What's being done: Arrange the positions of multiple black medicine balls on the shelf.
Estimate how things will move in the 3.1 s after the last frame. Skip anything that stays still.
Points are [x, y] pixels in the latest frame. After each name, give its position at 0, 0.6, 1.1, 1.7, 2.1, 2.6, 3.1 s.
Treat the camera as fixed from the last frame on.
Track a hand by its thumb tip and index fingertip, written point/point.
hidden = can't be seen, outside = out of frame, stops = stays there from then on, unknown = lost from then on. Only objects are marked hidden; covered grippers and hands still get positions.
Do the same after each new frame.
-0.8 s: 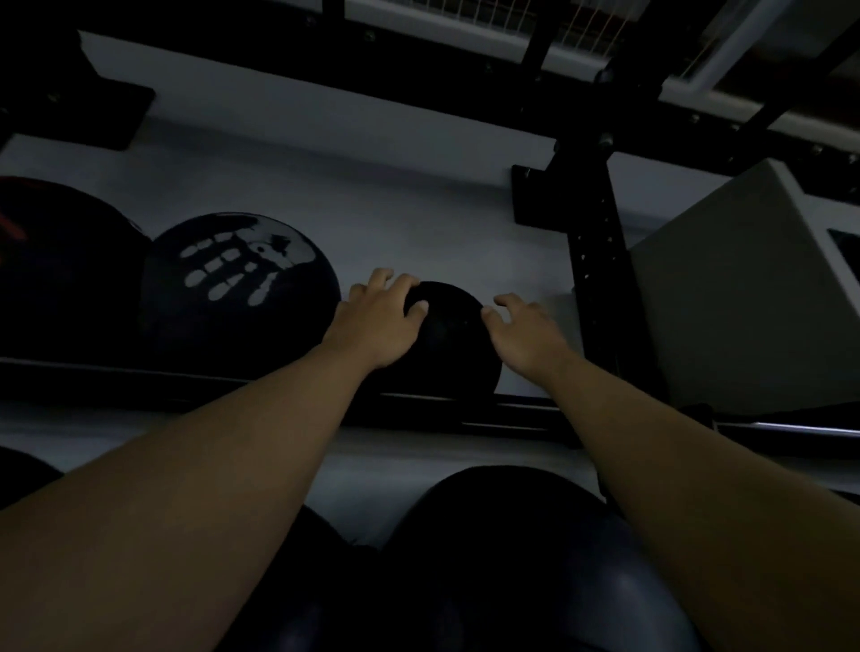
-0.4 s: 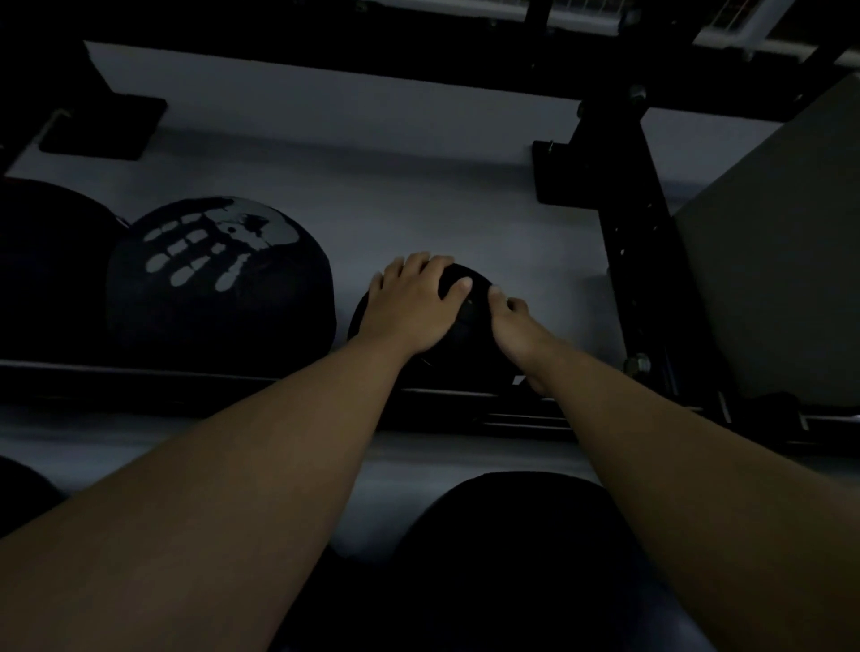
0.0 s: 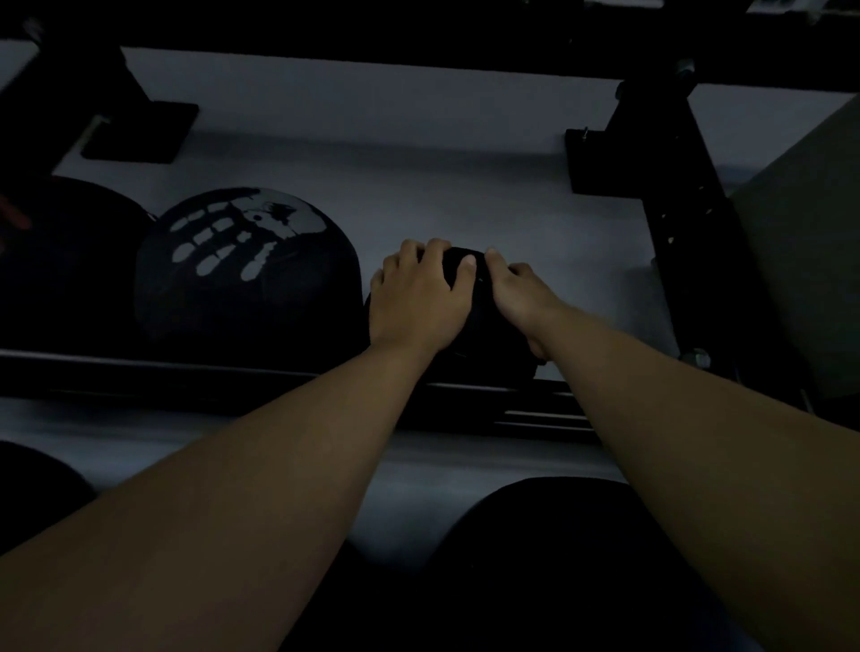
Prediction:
small plain black medicine ball: [454, 325] [453, 327] [453, 327] [484, 320] stops
black medicine ball with white handprint: [250, 282] [250, 282] [250, 282] [250, 283] [235, 282] [208, 280] [164, 261]
left hand: [470, 260]/[450, 251] [470, 262]/[447, 248] [452, 255]/[436, 238] [183, 193]/[183, 176] [177, 222]/[189, 206] [130, 214]/[151, 193] outside
right hand: [490, 235]/[507, 266] [492, 246]/[482, 252] [459, 242]/[457, 249] [241, 190]/[277, 193] [204, 210]/[242, 187] [191, 204]/[233, 184] outside/[30, 165]

